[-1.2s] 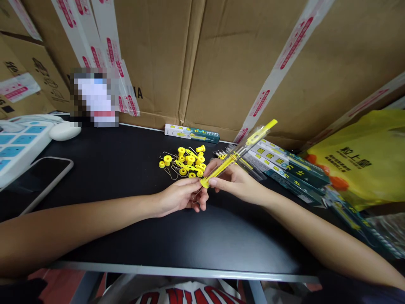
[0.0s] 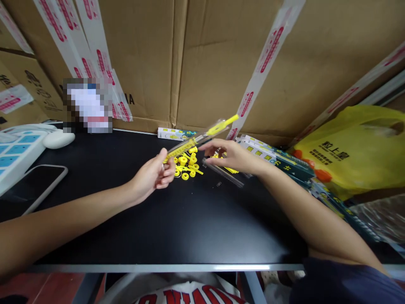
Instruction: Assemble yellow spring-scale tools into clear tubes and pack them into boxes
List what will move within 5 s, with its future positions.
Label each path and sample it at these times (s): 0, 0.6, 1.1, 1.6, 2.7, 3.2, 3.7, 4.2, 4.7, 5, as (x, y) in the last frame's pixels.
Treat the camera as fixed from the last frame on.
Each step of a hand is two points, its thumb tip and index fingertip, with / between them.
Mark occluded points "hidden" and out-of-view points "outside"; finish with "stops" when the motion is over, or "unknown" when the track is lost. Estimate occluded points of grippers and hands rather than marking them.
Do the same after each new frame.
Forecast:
clear tube with yellow spring-scale insert: (199, 139) (183, 156) (185, 161) (184, 163) (183, 161) (181, 158) (177, 153) (169, 146) (176, 149) (178, 153)
yellow flanged end cap: hidden hidden hidden hidden hidden hidden hidden (194, 161) (214, 136) (212, 141)
left hand: (169, 148)/(171, 167) (154, 157)/(154, 175) (156, 159)/(154, 174) (156, 161)/(154, 175) (156, 159)/(154, 174) (155, 157)/(154, 173) (152, 154)/(151, 172) (146, 153)/(148, 168) (149, 154)/(152, 170) (151, 156)/(152, 172)
right hand: (205, 164)/(200, 155) (223, 183)/(221, 187) (218, 166)/(223, 161) (216, 165)/(221, 161) (209, 164)/(210, 160) (210, 157)/(215, 155) (212, 161)/(208, 147) (194, 164)/(191, 160) (214, 143)/(216, 132) (213, 147)/(213, 137)

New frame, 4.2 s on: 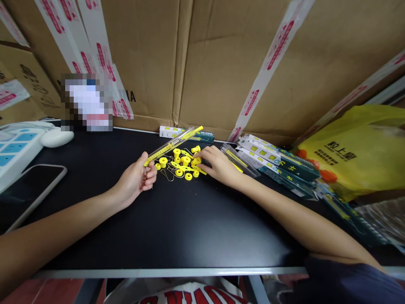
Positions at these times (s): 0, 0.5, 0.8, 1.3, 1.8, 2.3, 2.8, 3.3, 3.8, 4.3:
clear tube with yellow spring-scale insert: (173, 145) (180, 149) (182, 152) (183, 155) (183, 156) (183, 158) (182, 158) (182, 157) (183, 158) (181, 156)
yellow flanged end cap: (197, 160) (220, 135) (218, 140) (216, 145) (215, 149) (215, 154) (213, 154) (216, 152) (217, 156) (215, 152)
left hand: (148, 152)/(151, 168) (152, 153)/(155, 170) (154, 155)/(155, 172) (155, 155)/(155, 171) (156, 155)/(154, 171) (156, 156)/(154, 170) (156, 155)/(154, 170) (156, 154)/(154, 170) (157, 155)/(154, 169) (154, 153)/(152, 169)
right hand: (198, 164)/(194, 160) (221, 143)/(223, 131) (219, 147)/(220, 136) (218, 152)/(217, 142) (217, 152)/(220, 150) (217, 145)/(222, 165) (214, 154)/(220, 156) (217, 155)/(224, 159) (217, 143)/(232, 169) (218, 137)/(217, 156)

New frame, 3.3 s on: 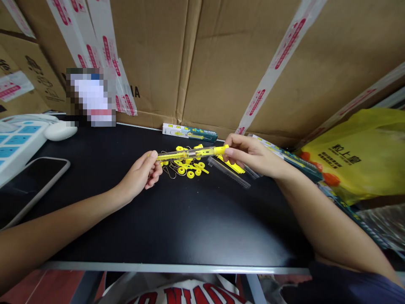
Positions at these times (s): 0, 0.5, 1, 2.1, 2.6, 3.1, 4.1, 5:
clear tube with yellow spring-scale insert: (185, 155) (186, 156) (185, 153) (184, 157) (184, 154) (179, 148) (180, 149) (182, 153)
yellow flanged end cap: (220, 150) (221, 154) (219, 150) (212, 155) (211, 151) (206, 142) (208, 144) (209, 151)
right hand: (222, 153)/(228, 158) (222, 141)/(235, 169) (222, 136)/(220, 154) (213, 152)/(220, 161) (221, 147)/(224, 153) (213, 155)/(214, 157) (222, 154)/(229, 144) (217, 154)/(221, 151)

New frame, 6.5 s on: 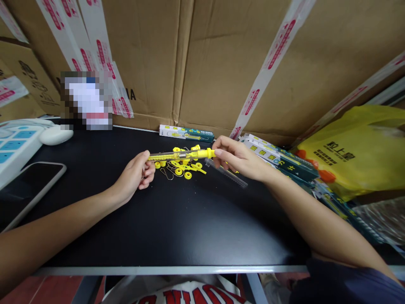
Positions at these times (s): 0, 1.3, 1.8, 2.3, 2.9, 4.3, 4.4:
left hand: (151, 152)/(148, 166) (151, 151)/(148, 166) (152, 151)/(148, 166) (152, 151)/(148, 166) (154, 152)/(150, 165) (159, 156)/(157, 164) (159, 155)/(156, 165)
right hand: (212, 151)/(216, 157) (211, 154)/(215, 157) (211, 152)/(217, 167) (213, 149)/(220, 167) (207, 159)/(208, 151) (207, 166)/(210, 155) (206, 164)/(209, 155)

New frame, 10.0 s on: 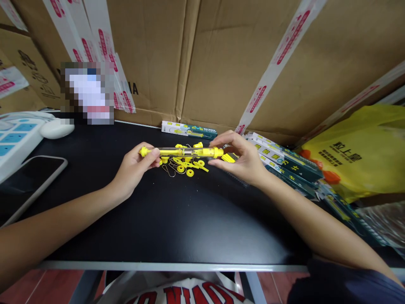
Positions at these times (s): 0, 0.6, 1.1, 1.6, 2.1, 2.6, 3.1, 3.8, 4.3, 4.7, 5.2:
right hand: (210, 164)/(213, 148) (212, 165)/(214, 145) (211, 163)/(212, 156) (212, 163)/(214, 154) (214, 156)/(217, 157) (215, 164)/(217, 150) (211, 164)/(215, 154) stops

